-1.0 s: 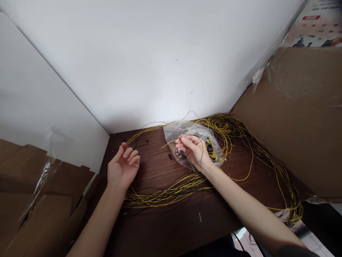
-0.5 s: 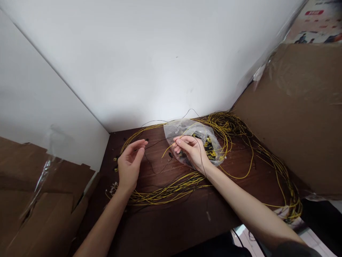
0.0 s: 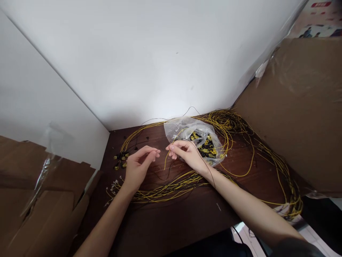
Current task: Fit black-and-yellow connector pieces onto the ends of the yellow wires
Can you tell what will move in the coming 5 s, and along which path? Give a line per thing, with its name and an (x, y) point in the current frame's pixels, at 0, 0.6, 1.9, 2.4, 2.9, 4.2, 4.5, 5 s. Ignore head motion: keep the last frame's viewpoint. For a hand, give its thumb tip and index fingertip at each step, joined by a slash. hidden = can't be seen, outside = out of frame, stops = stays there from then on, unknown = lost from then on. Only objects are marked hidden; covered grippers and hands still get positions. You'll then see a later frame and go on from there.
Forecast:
yellow and black wire pair: (169, 150) (183, 137) (170, 147) (164, 153) (162, 152) (168, 149) (166, 142) (164, 152)
left hand: (156, 153)/(160, 153) (121, 140)/(118, 140) (149, 149)/(143, 135) (161, 158)/(168, 147) (154, 151)/(154, 152) (163, 156)/(163, 160) (161, 153)/(160, 157) (165, 155)/(165, 159)
right hand: (170, 147)/(166, 150) (190, 132)/(186, 134) (174, 143)/(169, 144) (165, 156)/(162, 162) (166, 153)/(163, 156) (177, 140)/(174, 140) (180, 136)/(175, 138) (165, 154)/(161, 159)

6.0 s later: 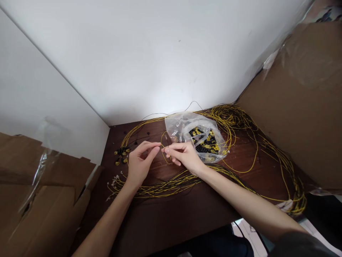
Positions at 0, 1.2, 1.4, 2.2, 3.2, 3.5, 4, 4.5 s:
right hand: (165, 150)/(163, 152) (162, 157)/(156, 162) (161, 158)/(158, 165) (164, 153)/(165, 152) (164, 153)/(165, 154) stops

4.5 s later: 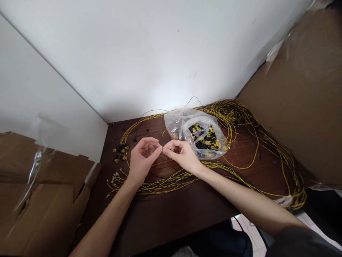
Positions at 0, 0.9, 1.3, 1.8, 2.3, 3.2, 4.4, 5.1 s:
left hand: (163, 149)/(158, 143) (163, 147)/(163, 150) (162, 148)/(164, 151) (162, 149)/(162, 152) (162, 147)/(163, 149) (162, 149)/(162, 150) (158, 146)/(158, 147) (162, 148)/(161, 152)

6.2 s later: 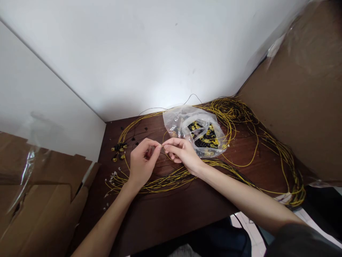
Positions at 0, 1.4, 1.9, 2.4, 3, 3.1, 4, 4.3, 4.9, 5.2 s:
yellow and black wire pair: (161, 146) (171, 151) (168, 151) (168, 152) (168, 152) (168, 152) (168, 152) (168, 150) (160, 154) (158, 155)
left hand: (160, 148)/(160, 150) (168, 157)/(171, 156) (164, 153)/(168, 153) (164, 153)/(168, 153) (164, 153)/(168, 153) (164, 153)/(168, 153) (164, 154)/(168, 153) (163, 153)/(169, 148) (162, 147)/(165, 146) (163, 148)/(164, 143)
right hand: (163, 147)/(162, 148) (190, 119)/(188, 123) (194, 119)/(193, 123) (192, 122)/(191, 125) (191, 122)/(192, 126) (192, 122)/(192, 125) (192, 124)/(191, 128) (195, 116)/(194, 120) (171, 142)/(168, 145) (169, 145)/(167, 147)

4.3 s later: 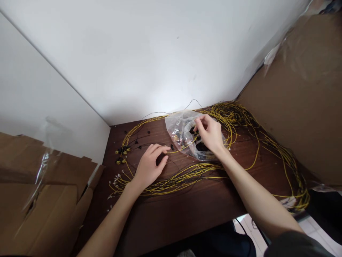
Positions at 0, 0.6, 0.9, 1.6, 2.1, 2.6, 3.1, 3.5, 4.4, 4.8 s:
yellow and black wire pair: (170, 153) (163, 156) (161, 157) (159, 156) (162, 159) (162, 159) (163, 160) (165, 160) (166, 148) (168, 148)
small black connector piece: hidden (165, 148) (160, 149) (156, 143) (162, 149) (164, 149) (165, 151) (166, 151) (161, 148) (164, 148)
left hand: (166, 156)/(171, 151) (165, 150)/(168, 148) (165, 151)/(166, 146) (158, 146)/(155, 143) (165, 152)/(164, 150) (165, 153)/(166, 148) (166, 153)/(169, 151) (166, 153)/(169, 151) (162, 151)/(164, 147) (162, 151)/(165, 148)
right hand: (197, 120)/(195, 124) (174, 145)/(171, 148) (171, 148)/(170, 150) (169, 147)/(168, 150) (168, 150)/(169, 154) (170, 149)/(170, 153) (170, 151)/(172, 155) (168, 150)/(170, 146) (169, 149)/(166, 144) (171, 148)/(168, 149)

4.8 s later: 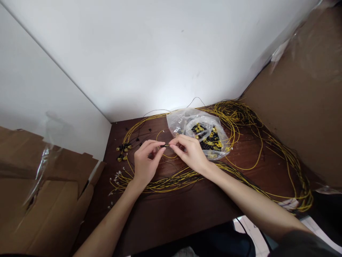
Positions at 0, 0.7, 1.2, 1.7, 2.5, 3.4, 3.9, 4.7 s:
left hand: (164, 149)/(166, 145) (167, 150)/(169, 148) (164, 149)/(167, 145) (165, 148)/(168, 145) (168, 151)/(171, 149) stops

